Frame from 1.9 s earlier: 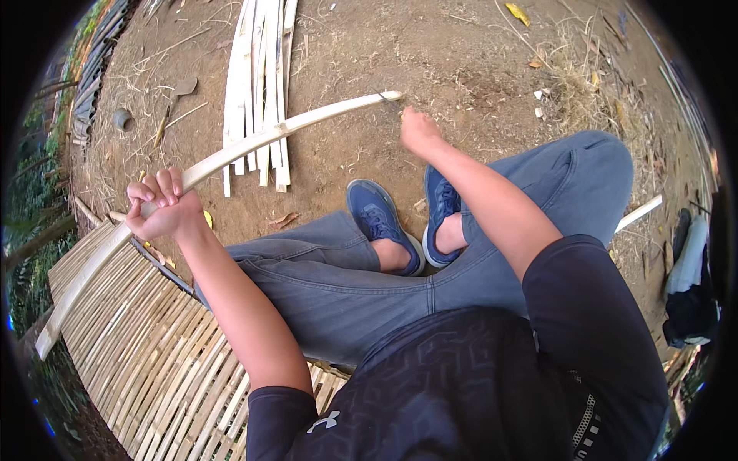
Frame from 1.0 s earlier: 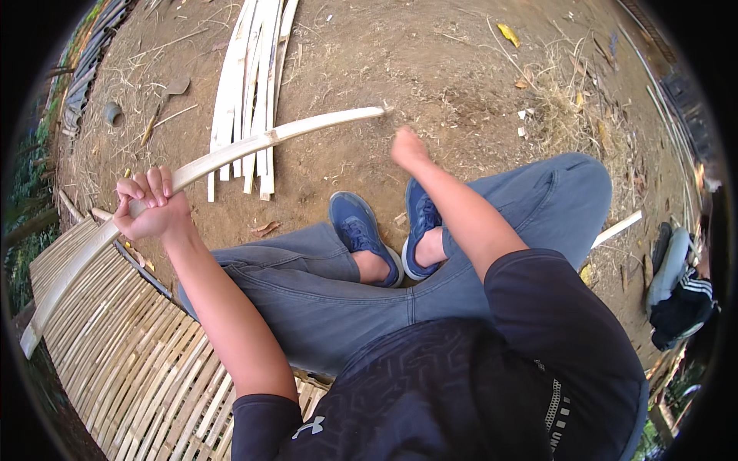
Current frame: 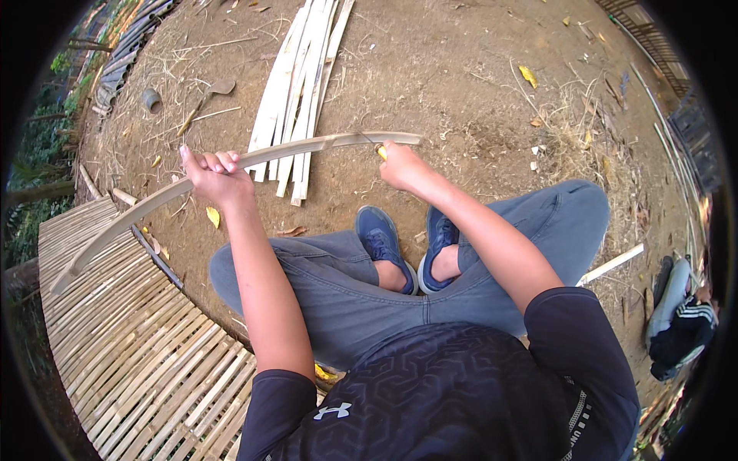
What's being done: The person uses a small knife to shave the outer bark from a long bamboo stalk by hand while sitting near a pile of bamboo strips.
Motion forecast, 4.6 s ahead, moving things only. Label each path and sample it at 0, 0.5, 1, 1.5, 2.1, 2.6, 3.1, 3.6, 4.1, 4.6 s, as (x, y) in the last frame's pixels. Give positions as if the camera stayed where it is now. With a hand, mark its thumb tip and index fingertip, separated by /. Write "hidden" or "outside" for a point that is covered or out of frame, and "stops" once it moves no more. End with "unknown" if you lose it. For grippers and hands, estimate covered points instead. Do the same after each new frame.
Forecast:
small knife with yellow handle: (376, 146) (388, 147) (357, 150) (354, 152) (370, 145) (356, 153) (362, 146) (368, 143) (338, 158) (336, 145)
left hand: (178, 153)/(200, 166) (193, 154)/(208, 167) (191, 166)/(201, 175) (187, 165)/(196, 177) (185, 163)/(193, 177) (187, 165)/(194, 173) (188, 164)/(195, 172) (190, 167)/(198, 177) (189, 171)/(195, 179) (181, 156)/(196, 164)
right hand: (388, 163)/(389, 148) (398, 170)/(401, 150) (380, 168)/(376, 161) (374, 172)/(371, 169) (389, 163)/(389, 157) (380, 164)/(378, 160) (380, 164)/(378, 153) (384, 156)/(383, 153) (367, 175)/(360, 169) (343, 158)/(351, 153)

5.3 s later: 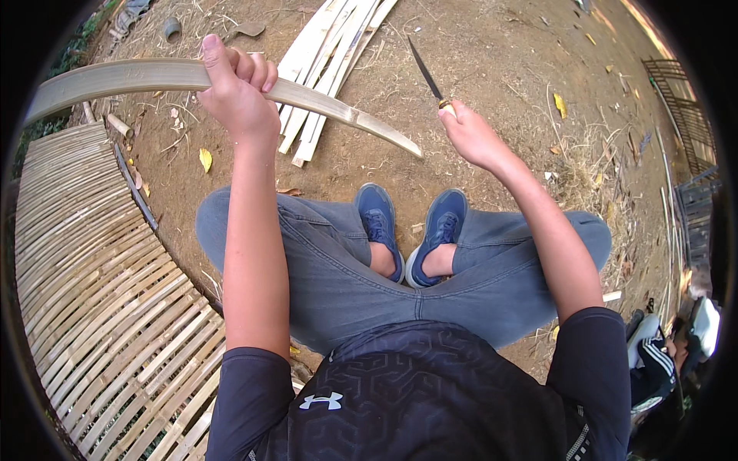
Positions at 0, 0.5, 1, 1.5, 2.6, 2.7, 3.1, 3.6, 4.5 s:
long bamboo strip: (280, 91) (337, 104) (329, 96) (325, 94) (327, 94) (325, 95) (324, 94) (290, 110) (322, 100)
small knife with yellow handle: (439, 98) (393, 129) (401, 140) (403, 142) (393, 138) (420, 154) (404, 139) (406, 113) (393, 139)
left hand: (209, 40)/(231, 75) (299, 43)/(291, 84) (297, 48)/(287, 71) (292, 49)/(273, 72) (292, 50)/(275, 80) (295, 47)/(278, 76) (278, 45)/(272, 81) (217, 71)/(241, 84) (269, 62)/(273, 88)
right hand: (440, 109)/(447, 116) (397, 144)/(406, 146) (405, 160)/(411, 159) (407, 165)/(411, 157) (397, 162)/(403, 155) (418, 163)/(424, 163) (410, 154)/(414, 154) (410, 128)/(416, 130) (397, 165)/(403, 162)

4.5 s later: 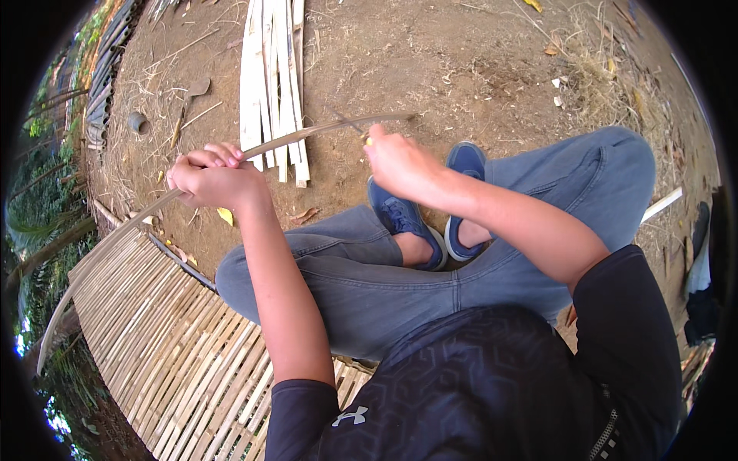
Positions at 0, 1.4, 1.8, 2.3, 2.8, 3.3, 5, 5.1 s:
small knife with yellow handle: (361, 131) (362, 128) (358, 129) (354, 131) (371, 119) (397, 118) (388, 118) (397, 119)
right hand: (378, 156)/(384, 149) (374, 147)/(381, 143) (380, 155)/(379, 144) (377, 156)/(376, 145) (393, 138)/(390, 131) (411, 137)/(408, 133) (414, 141)/(414, 133) (419, 142)/(420, 134)

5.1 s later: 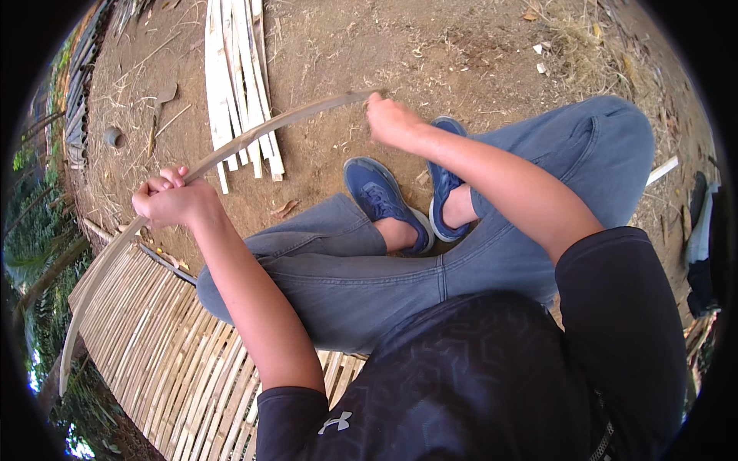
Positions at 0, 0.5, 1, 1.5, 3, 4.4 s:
small knife with yellow handle: (364, 101) (397, 102) (403, 102) (395, 101) (322, 113) (310, 125)
right hand: (390, 123)/(391, 114) (403, 121)/(403, 114) (401, 127)/(405, 118) (394, 126)/(399, 115) (349, 138)/(345, 128) (348, 139)/(344, 135)

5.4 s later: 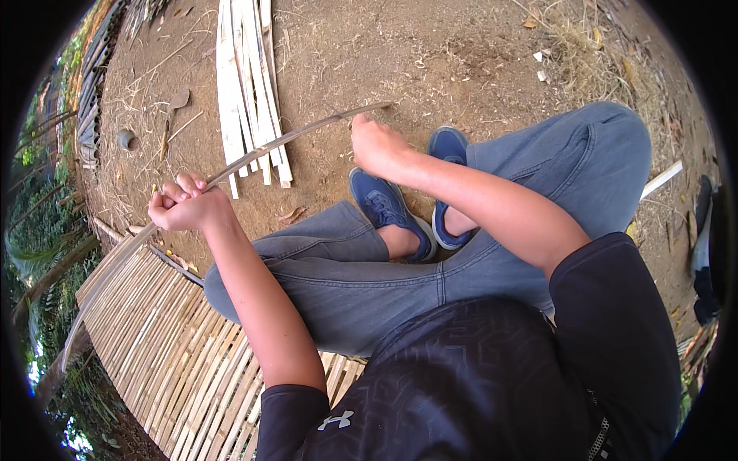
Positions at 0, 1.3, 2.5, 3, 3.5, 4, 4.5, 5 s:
long bamboo strip: (221, 175) (222, 166) (174, 210) (192, 197) (170, 200) (155, 197) (163, 182) (141, 177)
small knife with yellow handle: (348, 120) (406, 113) (405, 114) (405, 114) (412, 101) (395, 84) (331, 91) (324, 91)
left hand: (155, 197)/(175, 206) (156, 192)/(177, 201) (170, 195)/(179, 196) (165, 187)/(174, 194) (144, 191)/(174, 185) (140, 200)/(167, 169) (138, 192)/(176, 170) (120, 196)/(162, 139)
right hand: (375, 134)/(373, 129) (407, 137)/(411, 130) (265, 301)/(257, 299) (438, 59)/(448, 38) (414, 125)/(425, 98) (395, 98)/(401, 97) (334, 121)/(341, 104) (316, 130)/(325, 102)

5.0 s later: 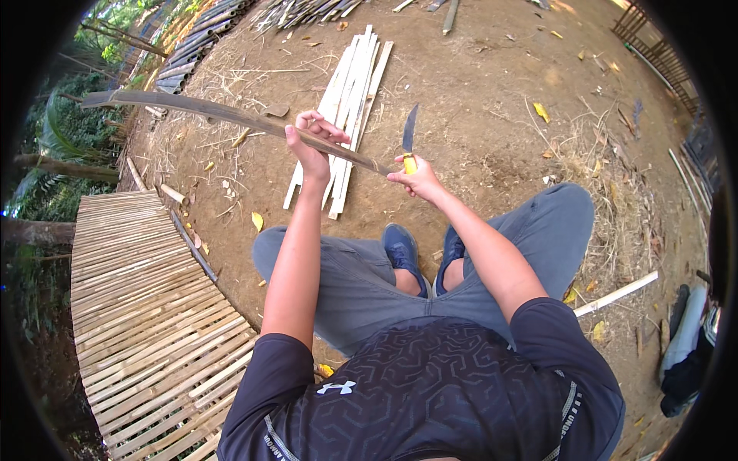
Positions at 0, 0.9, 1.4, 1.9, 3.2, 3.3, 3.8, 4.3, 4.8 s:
long bamboo strip: (277, 129) (262, 130) (247, 116) (270, 129) (296, 98) (290, 94) (291, 97) (280, 92) (282, 94)
small knife with yellow handle: (408, 152) (441, 140) (388, 142) (347, 150) (388, 149) (397, 151) (404, 154) (383, 147) (395, 148)
left hand: (283, 122)/(320, 117) (205, 127)/(238, 116) (194, 92)/(219, 100) (206, 94)/(219, 102) (231, 54)/(233, 69) (230, 55)/(230, 65) (224, 59)/(228, 78) (222, 57)/(215, 62) (218, 60)/(222, 75)
right hand: (389, 175)/(399, 163) (436, 152)/(439, 153) (396, 154)/(404, 154) (364, 160)/(377, 152) (396, 169)/(405, 164) (396, 167)/(406, 165) (409, 174)/(412, 170) (398, 172)/(401, 164) (409, 174)/(407, 164)

